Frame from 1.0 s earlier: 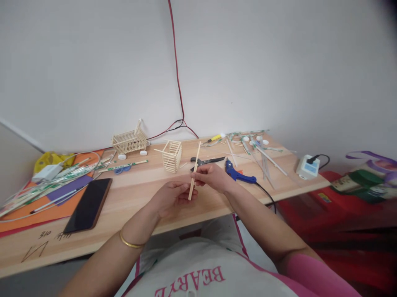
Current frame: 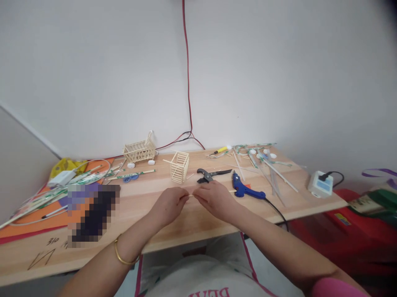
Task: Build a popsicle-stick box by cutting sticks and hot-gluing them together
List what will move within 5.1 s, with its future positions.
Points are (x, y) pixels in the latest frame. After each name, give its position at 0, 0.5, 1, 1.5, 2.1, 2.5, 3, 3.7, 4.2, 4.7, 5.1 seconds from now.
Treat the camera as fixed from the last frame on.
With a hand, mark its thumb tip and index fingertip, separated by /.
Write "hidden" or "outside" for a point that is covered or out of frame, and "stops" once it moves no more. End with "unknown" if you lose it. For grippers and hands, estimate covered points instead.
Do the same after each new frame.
long wooden stick: (208, 194) (184, 166) (181, 163) (183, 162) (183, 163) (181, 164) (181, 164) (180, 164) (180, 164) (185, 159) (197, 191)
left hand: (188, 197)/(189, 203) (166, 173)/(164, 171) (167, 161)/(170, 158) (170, 162)/(174, 160) (170, 162)/(173, 160) (170, 162)/(173, 160) (169, 162)/(173, 161) (169, 162)/(173, 161) (168, 162)/(172, 161) (177, 175)/(180, 171) (192, 206)/(193, 206)
right hand: (197, 195)/(197, 198) (194, 169)/(192, 172) (189, 163)/(184, 164) (188, 162)/(182, 163) (189, 164)/(187, 165) (188, 164)/(186, 166) (187, 165)/(187, 166) (187, 165)/(186, 166) (187, 165)/(186, 166) (192, 163)/(192, 164) (201, 194)/(201, 194)

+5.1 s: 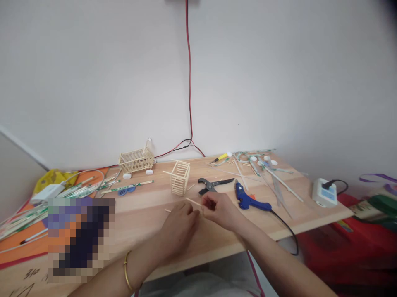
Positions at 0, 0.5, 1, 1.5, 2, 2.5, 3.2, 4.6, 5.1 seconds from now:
long wooden stick: (202, 206) (201, 208) (204, 208) (203, 201) (192, 188) (198, 177) (221, 184) (214, 198) (213, 198)
medium wooden stick: (169, 211) (186, 217) (186, 213) (185, 209) stops
black cutting pliers: (212, 186) (212, 186) (212, 186) (212, 186) (215, 192) (231, 201) (221, 217) stops
left hand: (195, 223)/(197, 223) (179, 210)/(177, 214) (195, 210)/(198, 210) (184, 216)/(185, 222) (178, 210)/(178, 214) (192, 201)/(191, 202) (207, 207)/(203, 211) (206, 206)/(205, 213) (201, 205)/(201, 209)
right hand: (205, 210)/(206, 210) (205, 212)/(205, 211) (204, 210)/(201, 209) (216, 204)/(213, 191) (225, 206)/(216, 180) (251, 223)/(229, 199) (231, 235)/(222, 218) (226, 233)/(235, 246) (225, 233)/(232, 237)

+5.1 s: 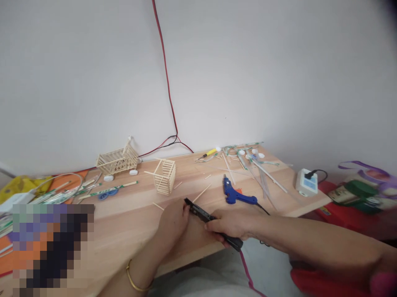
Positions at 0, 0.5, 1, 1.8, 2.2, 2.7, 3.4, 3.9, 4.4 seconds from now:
long wooden stick: (198, 196) (194, 195) (191, 194) (191, 193) (191, 193) (191, 193) (190, 193) (189, 193) (192, 183)
black cutting pliers: (206, 218) (200, 211) (197, 211) (196, 211) (195, 211) (195, 210) (194, 208) stops
left hand: (186, 204)/(186, 208) (225, 229)/(235, 243) (230, 235)/(231, 250) (229, 237)/(231, 253) (229, 238)/(230, 255) (230, 237)/(228, 252) stops
right hand: (209, 231)/(215, 235) (201, 224)/(208, 233) (203, 226)/(207, 235) (200, 224)/(207, 234) (202, 226)/(208, 236) (203, 224)/(208, 234) (203, 223)/(210, 234) (203, 225)/(211, 234) (201, 226)/(205, 233)

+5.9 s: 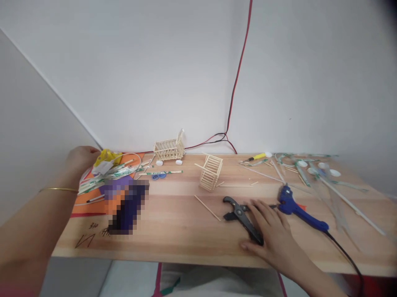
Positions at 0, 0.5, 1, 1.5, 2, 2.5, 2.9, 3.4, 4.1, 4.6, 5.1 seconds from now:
short wooden stick piece: hidden hidden hidden (183, 158) (185, 165) (189, 167) (192, 170) (212, 181) (218, 168) (220, 170) (222, 170)
black cutting pliers: (243, 218) (246, 221) (251, 211) (254, 217) stops
small wooden stick box: (211, 172) (211, 172) (211, 172) (211, 172) (212, 172) (209, 166) (204, 158) (201, 156) stops
right hand: (245, 242)/(247, 206) (250, 240)/(251, 207) (251, 229)/(257, 199) (245, 196)/(247, 172) (216, 190)/(222, 160) (210, 181)/(215, 158) (205, 171)/(209, 152) (233, 172)/(231, 167) (235, 176)/(232, 171) (235, 176)/(232, 171) (244, 187)/(241, 182)

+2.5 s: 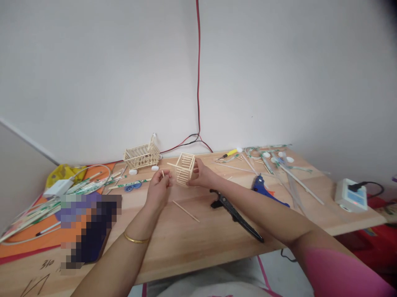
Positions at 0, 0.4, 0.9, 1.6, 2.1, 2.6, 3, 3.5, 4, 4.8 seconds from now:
long wooden stick: (211, 183) (211, 183) (211, 183) (211, 183) (211, 183) (212, 181) (209, 171) (210, 168) (205, 161) (199, 163)
short wooden stick piece: (163, 173) (167, 176) (188, 184) (194, 170) (196, 172) (197, 172) (197, 171) (201, 172) (205, 171) (203, 176)
small wooden stick box: (185, 169) (180, 162) (176, 161) stops
left hand: (170, 176)/(168, 172) (174, 178)/(173, 176) (190, 184)/(193, 183) (196, 173)/(198, 172) (198, 179)/(199, 170) (198, 178)/(200, 171) (198, 178)/(199, 170) (201, 175)/(205, 171) (207, 173)/(211, 176) (205, 171)/(206, 177)
right hand: (187, 184)/(190, 161) (181, 175)/(184, 155) (209, 172)/(207, 167) (210, 175)/(208, 171) (211, 175)/(208, 171) (219, 185)/(216, 180) (218, 174)/(217, 176) (217, 167)/(215, 170) (208, 167)/(206, 170) (205, 181)/(206, 173)

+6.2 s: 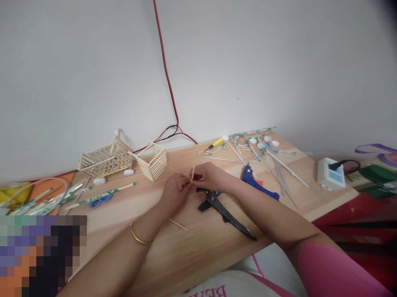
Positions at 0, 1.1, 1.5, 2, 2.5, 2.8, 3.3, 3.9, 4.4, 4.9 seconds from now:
long wooden stick: (192, 175) (193, 174) (191, 166) (182, 170) (176, 179) (184, 182) (190, 191) (191, 189) (192, 194) (188, 199)
black cutting pliers: (223, 210) (223, 210) (223, 210) (216, 199) (210, 194) (201, 200) (202, 203) (201, 205) (204, 212) (204, 215)
left hand: (191, 183)/(194, 185) (193, 183)/(197, 182) (192, 180)/(194, 188) (187, 178)/(189, 180) (180, 198)/(184, 201) (182, 205)/(186, 210) (180, 208)/(185, 213) (183, 211)/(183, 221) (186, 213)/(186, 225) (182, 214)/(182, 225)
right hand: (194, 182)/(193, 183) (194, 180)/(193, 182) (198, 189)/(197, 178) (233, 222)/(222, 192) (224, 221)/(215, 196) (214, 228)/(205, 205) (216, 231)/(206, 211) (213, 227)/(210, 217) (209, 230)/(217, 228) (203, 232)/(217, 240)

